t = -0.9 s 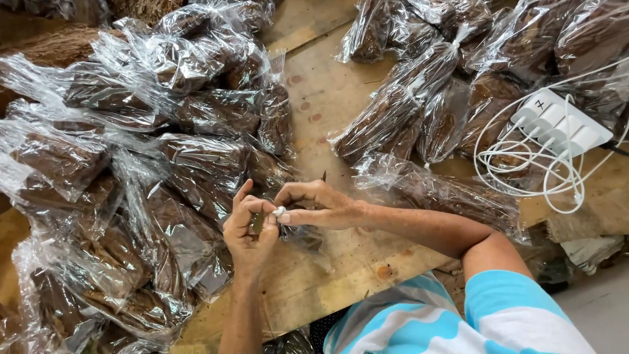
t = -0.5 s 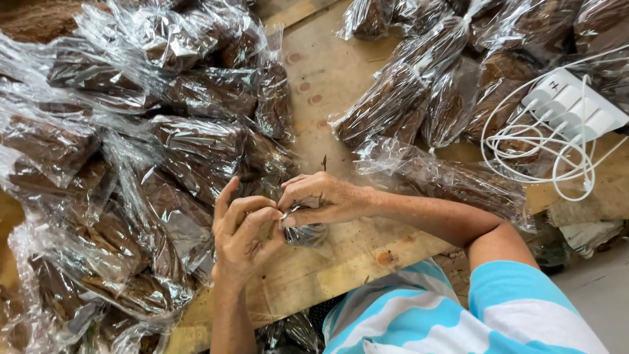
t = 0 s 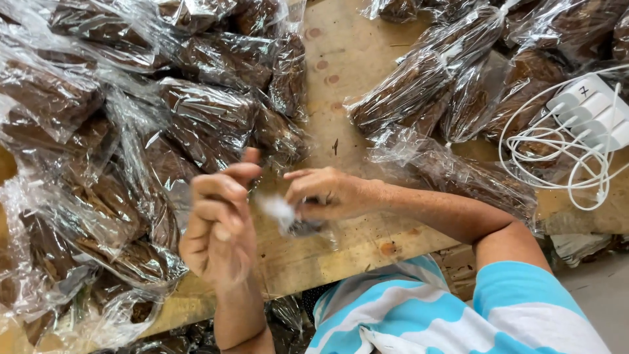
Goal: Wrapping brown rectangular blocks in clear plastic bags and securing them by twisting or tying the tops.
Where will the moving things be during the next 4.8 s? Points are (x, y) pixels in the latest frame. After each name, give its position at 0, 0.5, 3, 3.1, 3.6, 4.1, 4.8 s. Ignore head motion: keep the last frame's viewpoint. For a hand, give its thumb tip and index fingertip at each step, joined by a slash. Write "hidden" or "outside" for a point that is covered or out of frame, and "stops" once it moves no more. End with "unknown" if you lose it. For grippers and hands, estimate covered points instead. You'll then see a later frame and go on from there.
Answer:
brown block in clear plastic bag: (303, 220) (316, 186) (64, 214) stops
brown block in clear plastic bag: (393, 7) hidden outside outside (273, 97) (288, 208) (304, 213)
left hand: (231, 224)/(244, 231) (322, 209)/(299, 186) unknown
right hand: (294, 223)/(288, 220) (310, 114)/(320, 113) (390, 18)/(402, 0) (381, 10)/outside (313, 131)/(331, 110) (317, 221)/(299, 191) (318, 198)/(311, 183)

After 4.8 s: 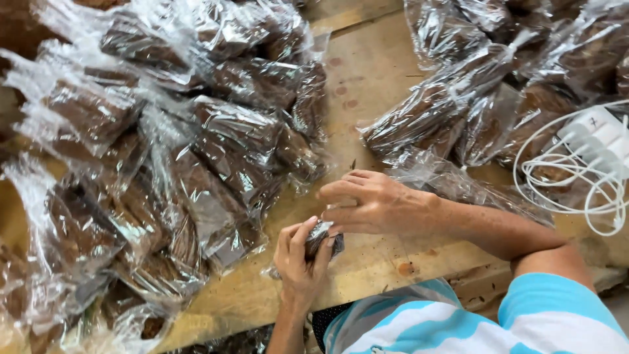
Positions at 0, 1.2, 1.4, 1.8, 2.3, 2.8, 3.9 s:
brown block in clear plastic bag: (320, 241) (325, 255) (328, 255) (330, 252) (332, 249) (327, 242) (319, 236)
left hand: (330, 238)/(313, 221) (317, 227)/(315, 225) (316, 224)/(312, 220) (318, 225)/(314, 222) (328, 225)/(319, 218) (310, 220)/(307, 218) (322, 247)/(312, 234)
right hand: (331, 227)/(325, 212) (327, 227)/(311, 226) (321, 225)/(316, 224) (317, 216)/(324, 210) (324, 208)/(332, 212) (318, 202)/(323, 210) (325, 173)/(317, 165)

